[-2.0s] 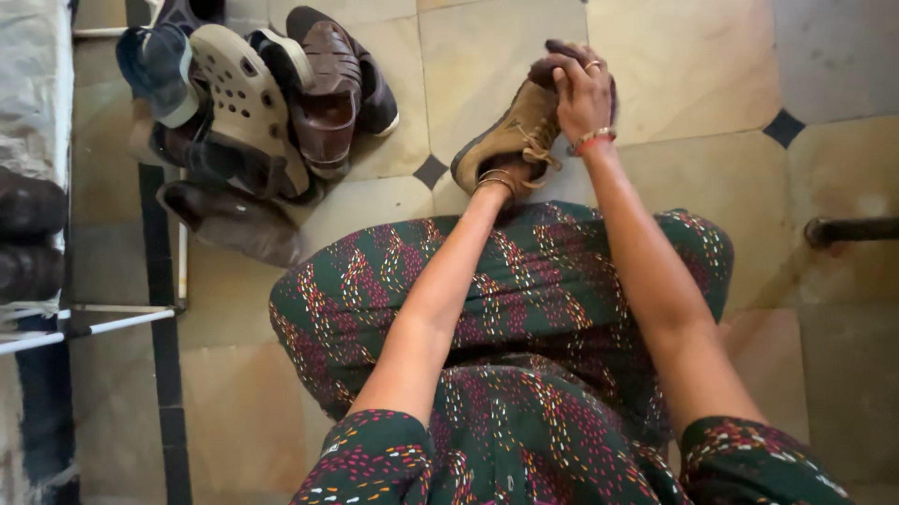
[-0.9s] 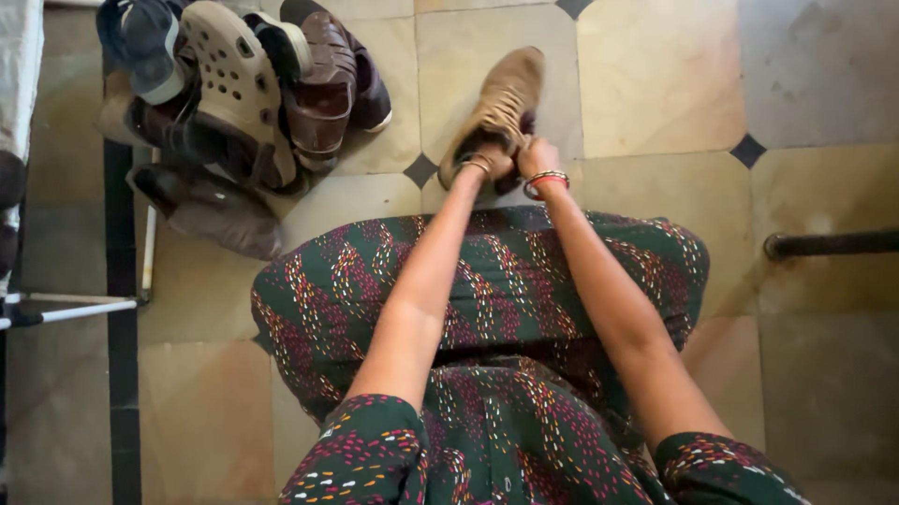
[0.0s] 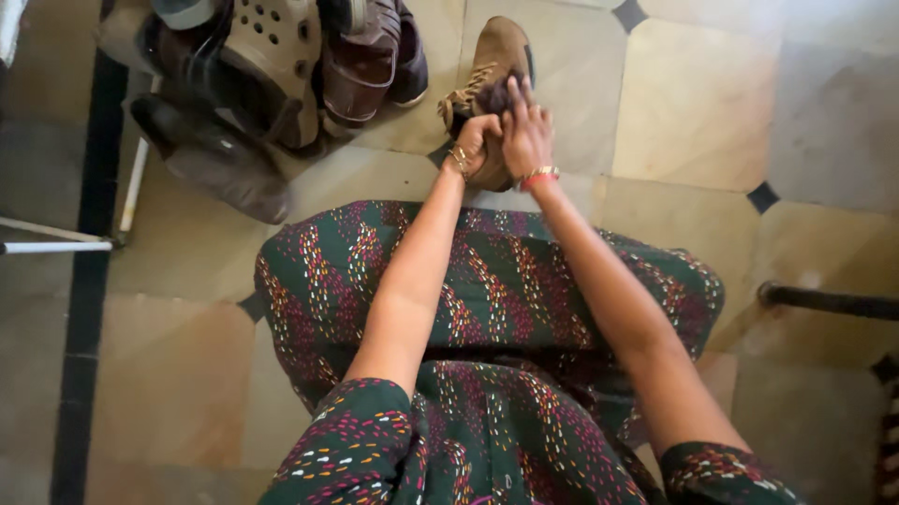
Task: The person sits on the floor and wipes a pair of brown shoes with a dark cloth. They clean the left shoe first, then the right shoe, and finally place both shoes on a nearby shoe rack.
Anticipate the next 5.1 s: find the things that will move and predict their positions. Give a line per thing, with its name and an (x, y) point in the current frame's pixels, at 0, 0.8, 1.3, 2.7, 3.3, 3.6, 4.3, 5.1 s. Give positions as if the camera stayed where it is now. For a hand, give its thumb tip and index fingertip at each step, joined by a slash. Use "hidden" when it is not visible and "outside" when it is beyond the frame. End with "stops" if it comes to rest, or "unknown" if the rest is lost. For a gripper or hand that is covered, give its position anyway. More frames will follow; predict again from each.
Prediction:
tan lace-up shoe: (492, 87) (491, 106) (500, 91) (504, 88) (527, 81) (536, 75) (551, 75) (526, 142)
dark cloth: (496, 95) (488, 62) (518, 121) (529, 129) (563, 108) outside (547, 8) (492, 3)
left hand: (501, 122)/(501, 125) (509, 88)/(524, 77) (512, 79)/(533, 77) (528, 89)/(539, 114) (532, 149)/(540, 136) (582, 42)/(577, 30) (540, 5)/(553, 8) (493, 29)/(501, 36)
right hand: (507, 113)/(514, 81) (504, 67)/(508, 42) (522, 138)/(535, 115) (524, 147)/(545, 127) (561, 114)/(570, 104) outside (547, 42)/(572, 13) (501, 36)/outside

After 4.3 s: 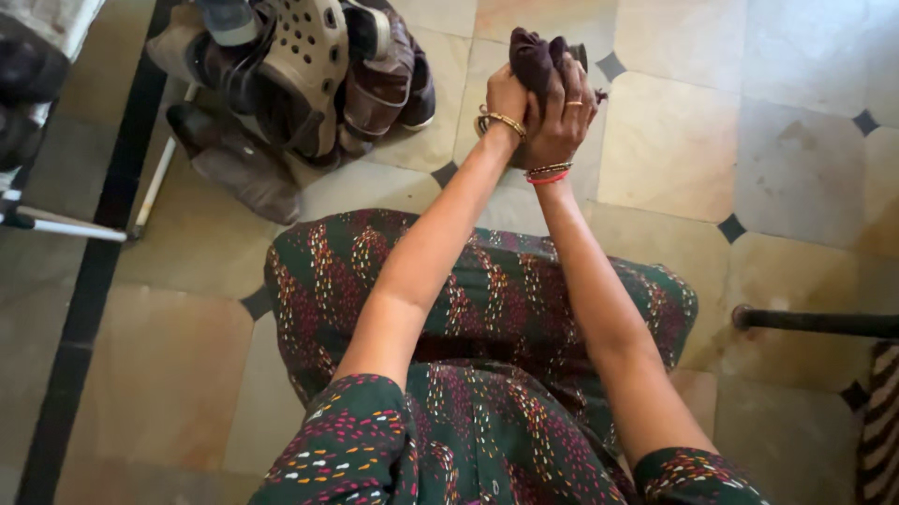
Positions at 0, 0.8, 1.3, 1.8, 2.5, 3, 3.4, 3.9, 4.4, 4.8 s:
tan lace-up shoe: (531, 121) (506, 177) (482, 145) (516, 165) (517, 165) (527, 169) (528, 142) (524, 156) (520, 166) (519, 149)
dark cloth: (534, 59) (486, 52) (468, 120) (505, 126) (486, 83) (484, 85) (518, 163) (521, 128) (480, 70) (497, 120)
left hand: (524, 61)/(534, 65) (483, 77)/(489, 84) (452, 87)/(482, 97) (469, 89)/(507, 102) (480, 90)/(500, 95) (479, 87)/(520, 90) (487, 81)/(500, 81) (503, 76)/(504, 99) (490, 80)/(509, 81) (481, 77)/(510, 87)
right hand: (533, 86)/(555, 65) (492, 81)/(490, 48) (472, 154)/(464, 126) (504, 146)/(505, 126) (486, 72)/(489, 52) (496, 86)/(487, 70) (535, 181)/(512, 160) (529, 119)/(526, 101) (496, 71)/(499, 47) (506, 165)/(492, 132)

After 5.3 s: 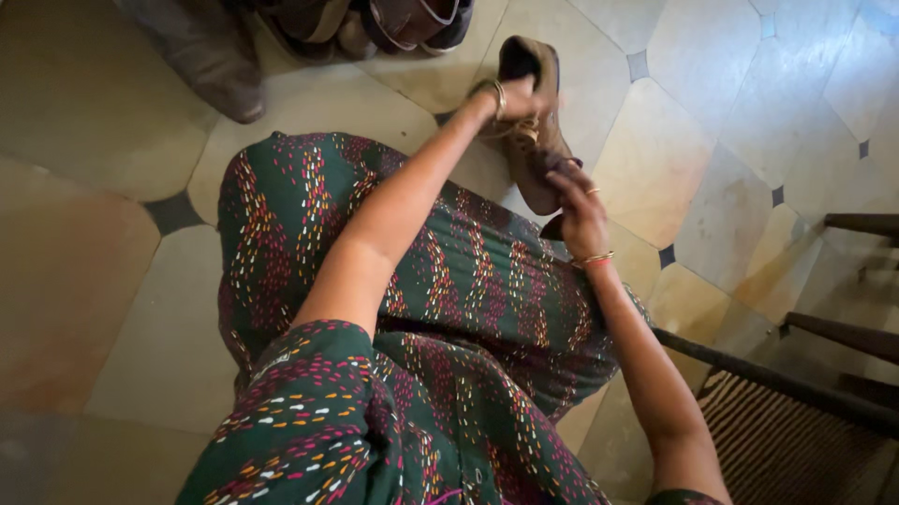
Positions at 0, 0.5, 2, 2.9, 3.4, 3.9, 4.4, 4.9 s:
tan lace-up shoe: (538, 129) (526, 129) (495, 114) (484, 103) (484, 94) (480, 96) (484, 91) (485, 77)
dark cloth: (559, 177) (556, 113) (537, 78) (520, 86) (529, 92) (525, 51) (514, 84) (499, 100)
left hand: (561, 98)/(528, 76) (549, 102)/(524, 106) (501, 157)/(494, 117) (505, 114)/(482, 109) (509, 106)/(483, 110) (499, 106)/(472, 113) (499, 87)/(505, 90) (464, 61)/(477, 92)
right hand: (570, 203)/(557, 174) (559, 116)/(564, 102) (539, 88)/(543, 70) (504, 116)/(519, 98) (522, 121)/(529, 103) (543, 46)/(549, 26) (507, 111)/(518, 82) (470, 137)/(495, 108)

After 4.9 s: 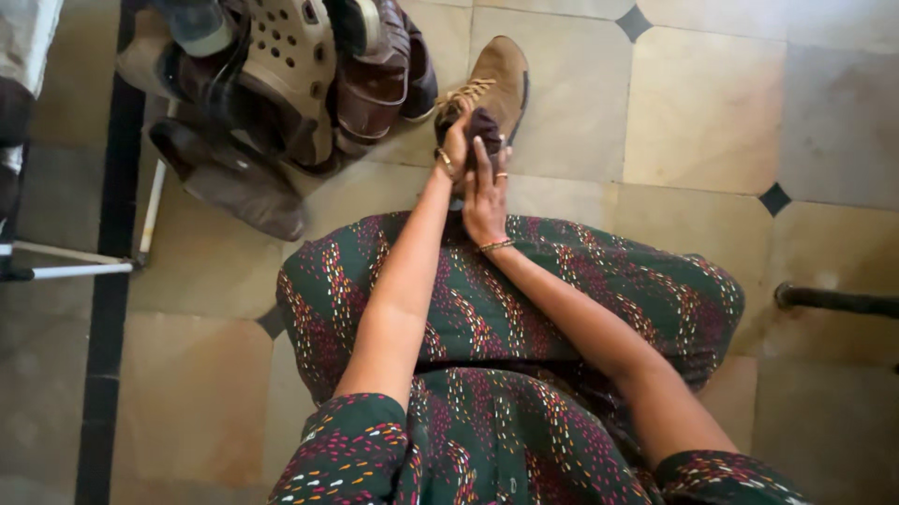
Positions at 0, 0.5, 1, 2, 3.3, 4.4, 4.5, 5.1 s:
tan lace-up shoe: (486, 104) (494, 99) (497, 105) (482, 93) (484, 107) (516, 139) (508, 148) (521, 144)
dark cloth: (482, 130) (513, 97) (508, 29) (485, 112) (519, 82) (570, 43) (540, 88) (422, 167)
left hand: (462, 101)/(484, 121) (492, 95)/(508, 94) (510, 105)/(513, 101) (463, 92)/(494, 100) (485, 96)/(498, 84) (525, 175)/(518, 157) (523, 178)/(517, 160) (497, 159)/(482, 137)
right hand: (472, 173)/(479, 140) (510, 112)/(519, 85) (512, 53)/(507, 23) (472, 145)/(476, 116) (513, 122)/(522, 90) (575, 88)/(574, 60) (558, 99)/(549, 80) (448, 183)/(420, 163)

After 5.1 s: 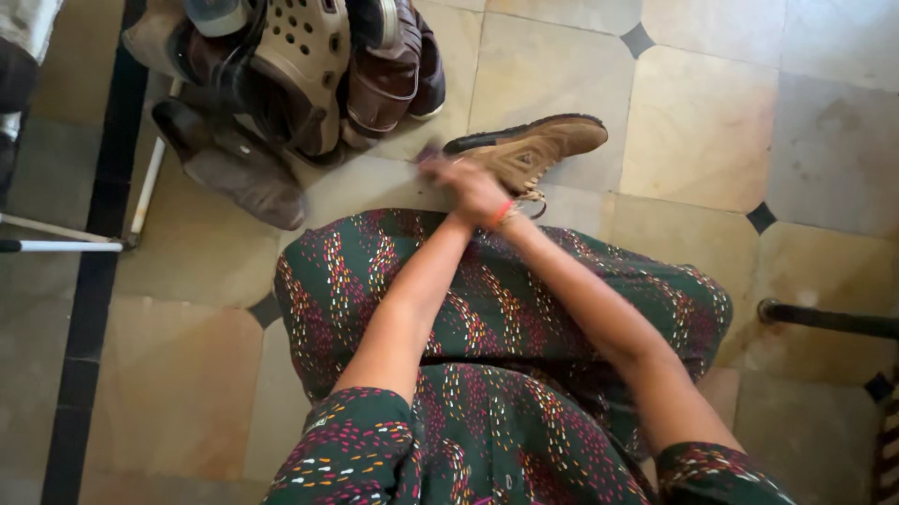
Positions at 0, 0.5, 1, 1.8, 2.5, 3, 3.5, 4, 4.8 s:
tan lace-up shoe: (527, 151) (528, 152) (509, 163) (515, 168) (521, 159) (531, 148) (517, 156) stops
dark cloth: (435, 164) (460, 179) (546, 160) (551, 142) (568, 134) (499, 152) (529, 135) (558, 128) (563, 120)
left hand: (503, 164)/(490, 142) (506, 182)/(501, 155) (514, 192)/(517, 176) (522, 196)/(523, 172) (528, 187)/(525, 165) (527, 186)/(523, 167) (526, 184)/(521, 165) (527, 193)/(524, 177) (528, 192)/(524, 178)
right hand: (459, 181)/(434, 160) (495, 200)/(472, 181) (575, 161)/(555, 150) (572, 152)/(553, 137) (589, 145)/(566, 129) (514, 166)/(492, 145) (548, 155)/(526, 129) (575, 143)/(556, 124) (581, 131)/(566, 109)

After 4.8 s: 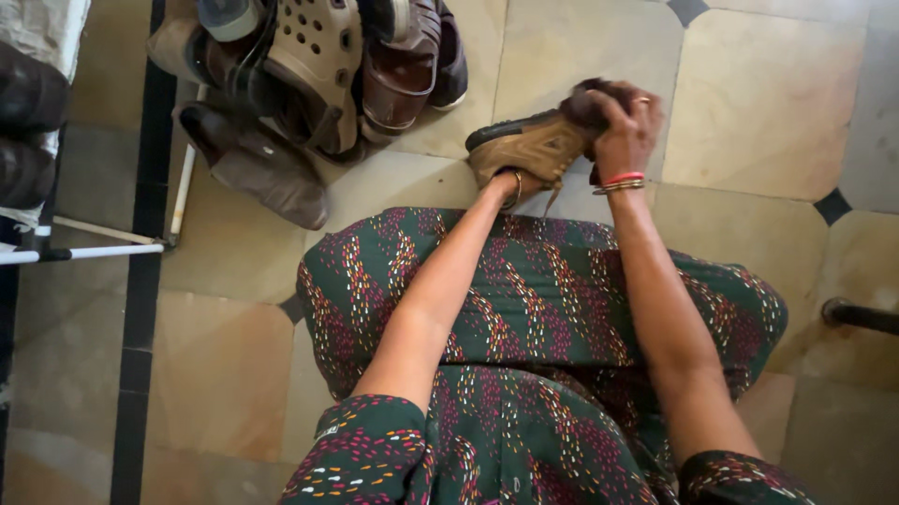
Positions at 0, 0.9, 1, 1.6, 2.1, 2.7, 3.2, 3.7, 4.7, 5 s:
tan lace-up shoe: (545, 146) (541, 117) (540, 114) (542, 117) (519, 110) (516, 110) (522, 108) (519, 103) (504, 85) (503, 84)
dark cloth: (590, 104) (584, 99) (530, 117) (564, 70) (519, 73) (521, 69) (554, 24) (551, 106) (532, 105) (519, 80)
left hand: (555, 177)/(551, 162) (560, 150)/(555, 149) (557, 141)/(558, 141) (542, 135)/(545, 115) (492, 91)/(522, 84) (489, 90)/(521, 91) (487, 90)/(523, 85) (477, 91)/(519, 84) (436, 88)/(470, 68) (442, 89)/(470, 69)
right hand: (610, 116)/(593, 93) (605, 124)/(586, 95) (563, 132)/(539, 109) (576, 87)/(562, 60) (537, 78)/(530, 74) (531, 112)/(517, 93) (552, 60)/(547, 29) (538, 146)/(544, 115) (501, 153)/(518, 120) (496, 127)/(503, 98)

